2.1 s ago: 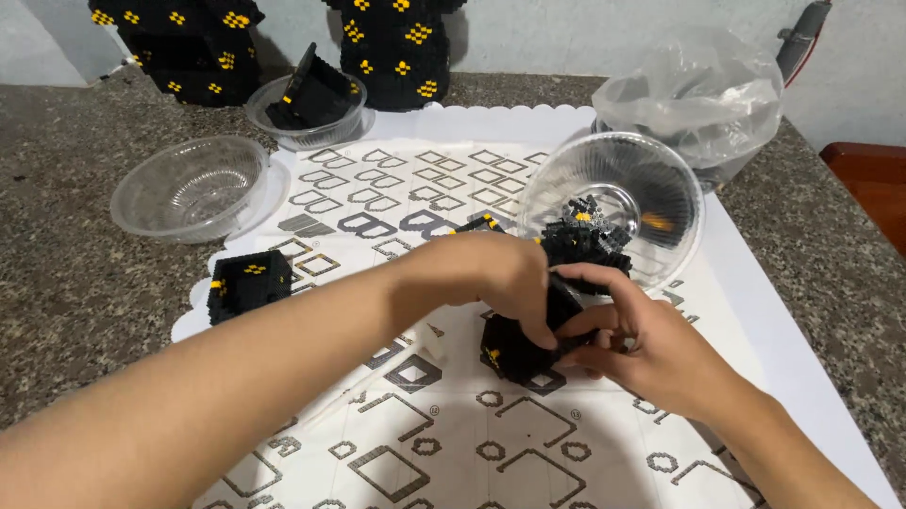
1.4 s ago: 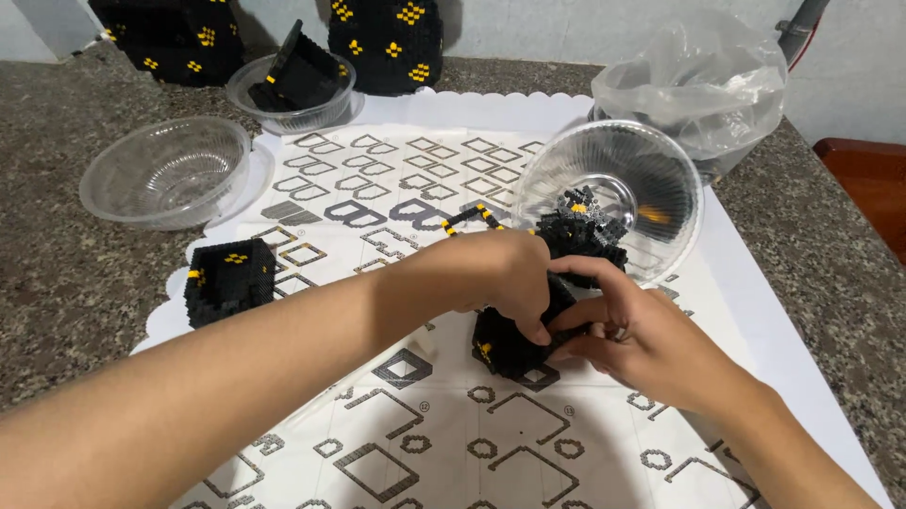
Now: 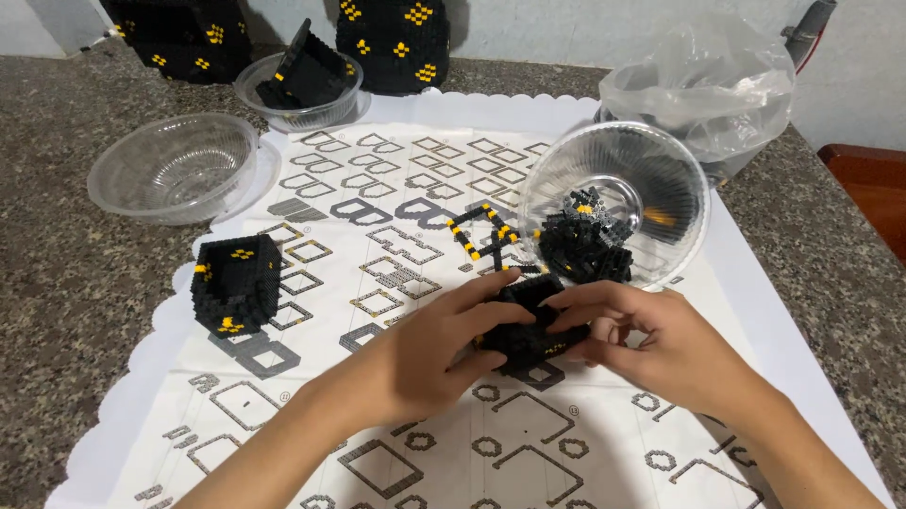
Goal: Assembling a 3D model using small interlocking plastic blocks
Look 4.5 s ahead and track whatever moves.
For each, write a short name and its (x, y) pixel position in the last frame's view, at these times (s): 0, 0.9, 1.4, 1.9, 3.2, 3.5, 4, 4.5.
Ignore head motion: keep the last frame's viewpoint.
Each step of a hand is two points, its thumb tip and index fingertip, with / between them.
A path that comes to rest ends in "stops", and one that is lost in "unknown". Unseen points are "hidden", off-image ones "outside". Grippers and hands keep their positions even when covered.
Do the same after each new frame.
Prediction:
black hollow block foot piece: (529, 325) (531, 342) (517, 329) (533, 335) (552, 333) (553, 341) (533, 337) (541, 348)
small white plastic mallet: hidden (546, 319) (540, 345) (536, 315) (556, 350) (554, 335) (544, 351) (534, 376)
left hand: (495, 355)/(528, 319) (524, 342)/(555, 301) (511, 370)/(542, 336) (515, 331)/(536, 307) (538, 356)/(551, 342) (538, 352)/(546, 343) (529, 357)/(539, 346) (523, 379)/(538, 368)
right hand: (587, 347)/(552, 301) (544, 370)/(541, 312) (548, 378)/(536, 303) (549, 378)/(537, 299) (582, 386)/(564, 268) (565, 395)/(548, 276) (557, 382)/(561, 292) (550, 399)/(548, 296)

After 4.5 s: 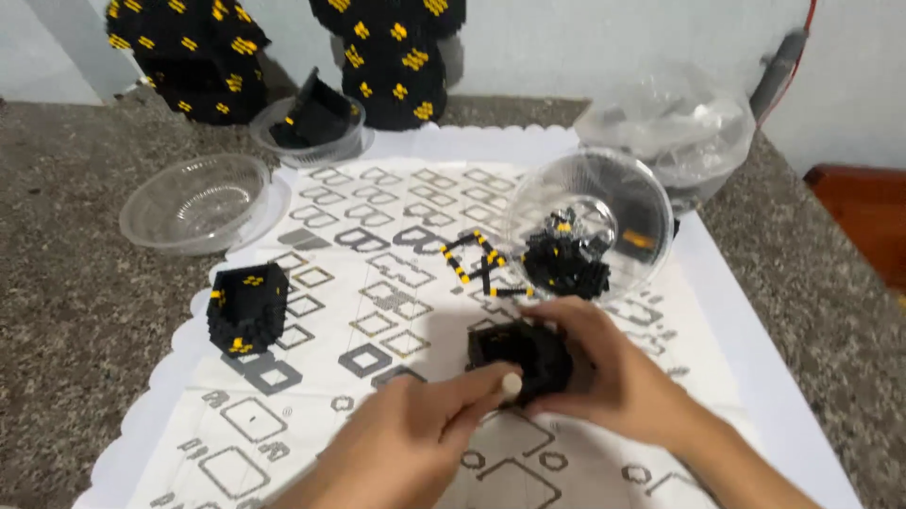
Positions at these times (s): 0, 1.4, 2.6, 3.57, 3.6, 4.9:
black hollow block foot piece: (521, 359) (543, 359) (521, 356) (520, 345) (518, 344) (522, 354)
small white plastic mallet: (510, 385) (518, 344) (564, 346) (541, 351) (537, 362) (497, 361)
left hand: (499, 387)/(517, 378) (505, 363)/(529, 323) (552, 370)/(527, 373) (528, 371)/(497, 390) (530, 373)/(497, 391) (484, 373)/(466, 396)
right hand: (530, 407)/(527, 310) (532, 438)/(525, 318) (538, 428)/(513, 322) (516, 420)/(528, 346) (520, 421)/(528, 346) (529, 415)/(531, 348)

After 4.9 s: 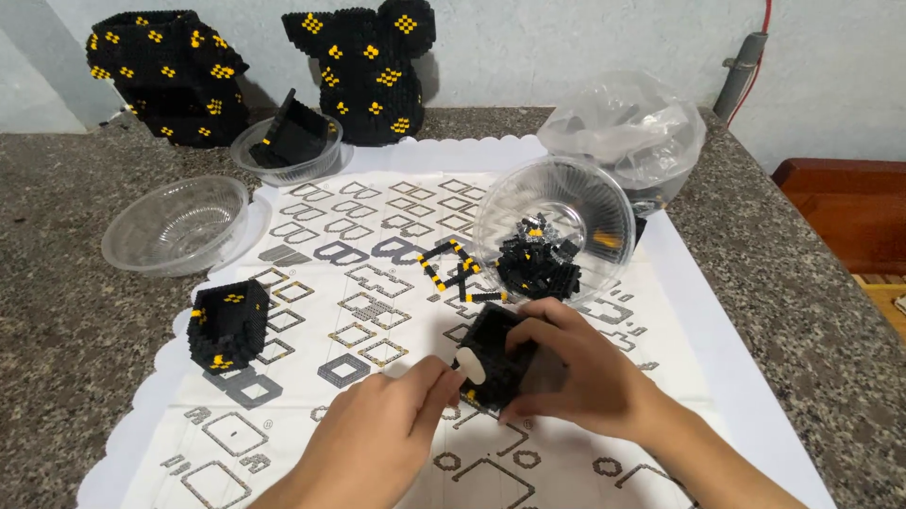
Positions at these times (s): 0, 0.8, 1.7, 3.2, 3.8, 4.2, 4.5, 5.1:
black hollow block foot piece: (497, 359) (499, 354) (501, 341) (505, 344) (497, 327) (494, 345) (491, 343) (484, 320)
small white plastic mallet: (470, 366) (492, 366) (438, 289) (479, 335) (532, 332) (469, 306) (438, 293) hidden
left hand: (456, 378)/(441, 402) (483, 388)/(462, 396) (426, 295)/(436, 339) (462, 337)/(471, 354) (501, 365)/(506, 344) (429, 275)/(423, 294) (435, 302)/(445, 275) (475, 385)/(478, 266)
right hand: (505, 419)/(506, 353) (495, 417)/(509, 353) (534, 356)/(529, 347) (514, 378)/(502, 327) (519, 374)/(511, 308) (498, 377)/(496, 311) (501, 371)/(496, 307) (515, 365)/(515, 271)

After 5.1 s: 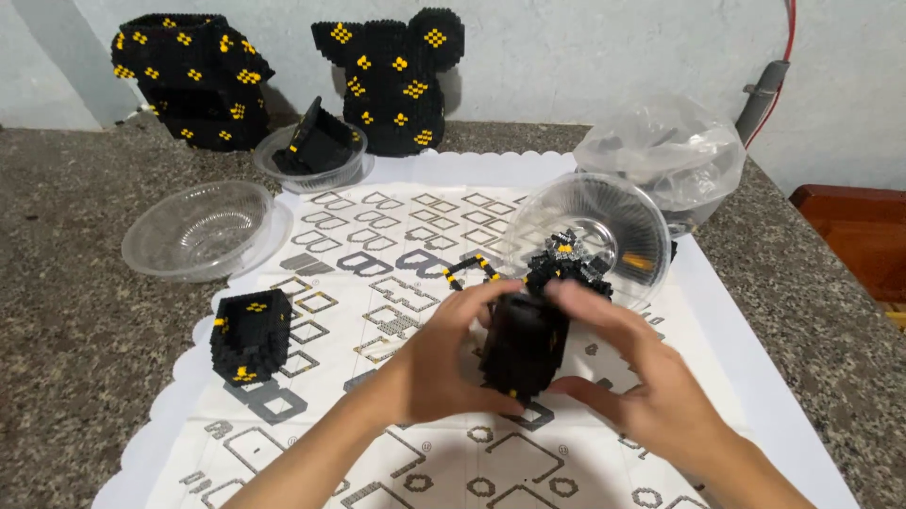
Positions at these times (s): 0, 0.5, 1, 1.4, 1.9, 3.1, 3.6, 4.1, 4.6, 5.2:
black hollow block foot piece: (524, 344) (506, 350) (403, 252) (447, 270) (506, 304) (532, 335) (529, 371) (525, 369) (523, 369) (520, 380)
small white plastic mallet: hidden hidden (481, 331) (481, 331) hidden hidden hidden (500, 328) (534, 369) (523, 370)
left hand: (515, 412)/(516, 288) (508, 421)/(500, 294) (434, 299)/(361, 217) (467, 334)/(414, 218) (505, 369)/(484, 247) (515, 394)/(516, 284) (483, 400)/(503, 313) (472, 340)/(489, 337) (509, 381)/(521, 378) (499, 372)/(508, 374)
right hand: (554, 391)/(557, 295) (543, 399)/(546, 303) (561, 362)/(553, 314) (556, 333)/(540, 295) (533, 371)/(562, 255) (545, 390)/(538, 276) (548, 417)/(536, 327) (547, 413)/(529, 313) (540, 415)/(524, 314) (540, 419)/(516, 327)

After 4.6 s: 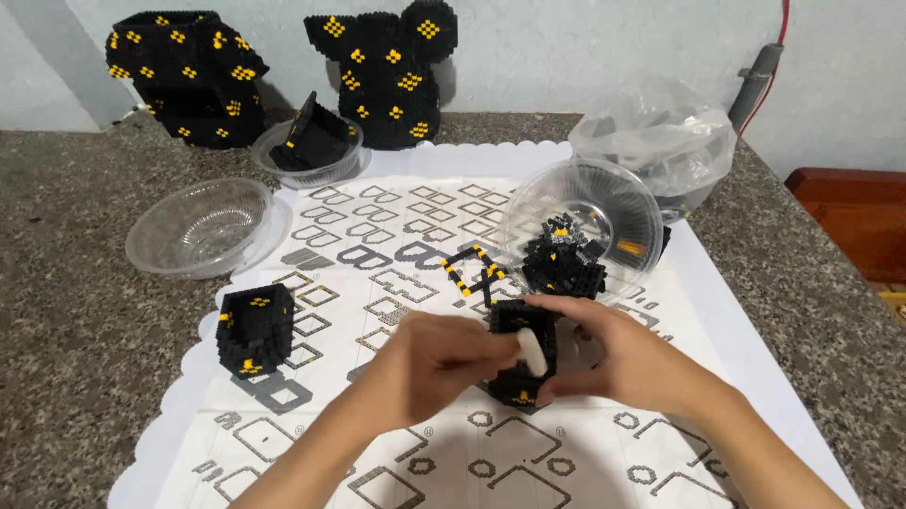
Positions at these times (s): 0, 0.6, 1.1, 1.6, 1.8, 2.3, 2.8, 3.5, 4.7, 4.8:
black hollow block foot piece: (521, 353) (523, 361) (514, 358) (523, 350) (514, 343) (447, 285) (375, 279) (363, 281) stops
small white plastic mallet: (529, 352) (518, 354) (491, 307) (473, 434) stops
black and yellow block frame: (473, 271) (473, 271) (473, 271) (473, 271) (473, 271) (473, 271) (473, 271) (459, 276) (469, 297) (469, 297)
black and yellow block frame: (505, 290) (505, 290) (505, 290) (505, 290) (505, 290) (505, 290) (505, 290) (509, 296) (541, 331) (525, 326)
left hand: (506, 364)/(517, 362) (495, 355)/(505, 358) (469, 322)/(482, 317) (438, 331)/(444, 311) (501, 386)/(499, 293) (468, 322)/(455, 264) (401, 304)/(369, 264) (480, 321)/(469, 310) (502, 327)/(496, 315) (503, 334)/(502, 311)
right hand: (538, 397)/(521, 301) (537, 401)/(513, 313) (529, 403)/(505, 318) (536, 401)/(526, 315) (545, 378)/(522, 300) (540, 343)/(539, 262) (530, 355)/(516, 315) (525, 348)/(517, 314) (524, 363)/(520, 299) (536, 356)/(522, 300)

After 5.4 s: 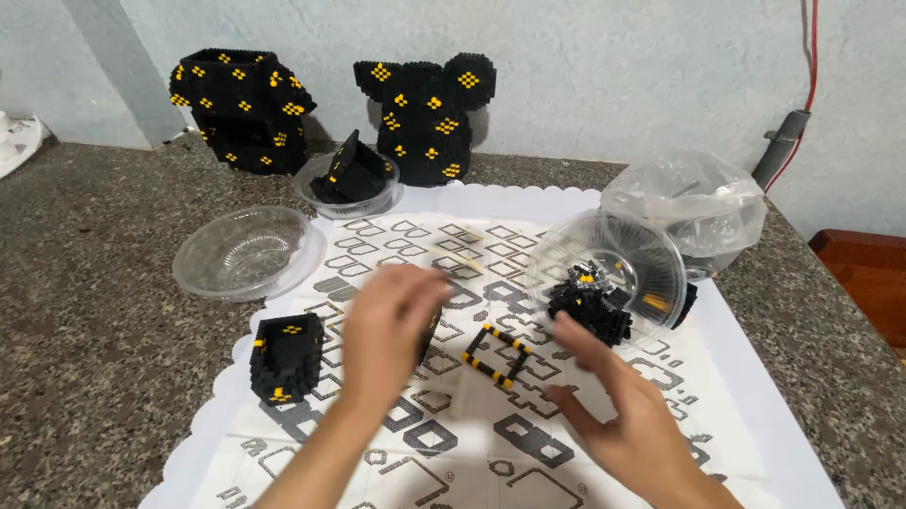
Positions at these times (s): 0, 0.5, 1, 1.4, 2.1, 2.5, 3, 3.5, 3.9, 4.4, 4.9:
black hollow block foot piece: (426, 334) (465, 360) (506, 406) (511, 410) (521, 406) (520, 408) (523, 404) stops
black and yellow block frame: (459, 259) (476, 296) (517, 327) (524, 355) (530, 378) (528, 376) (532, 379) (529, 379) (531, 366) stops
left hand: (445, 300)/(448, 280) (460, 314)/(463, 308) (499, 349)/(503, 346) (501, 379)/(508, 372) (504, 402)/(510, 390) (500, 408)/(516, 351) (508, 401)/(528, 339) (508, 401)/(518, 355) (505, 392)/(517, 350) (501, 392)/(513, 354) (494, 371)/(505, 348)
right hand: (550, 397)/(550, 330) (533, 432)/(521, 377) (528, 433)/(538, 353) (537, 436)/(550, 348) (545, 425)/(544, 348) (557, 408)/(546, 342) (564, 387)/(544, 357) (545, 437)/(545, 346) (555, 410)/(548, 340) (563, 398)/(545, 344) (556, 397)/(541, 344)

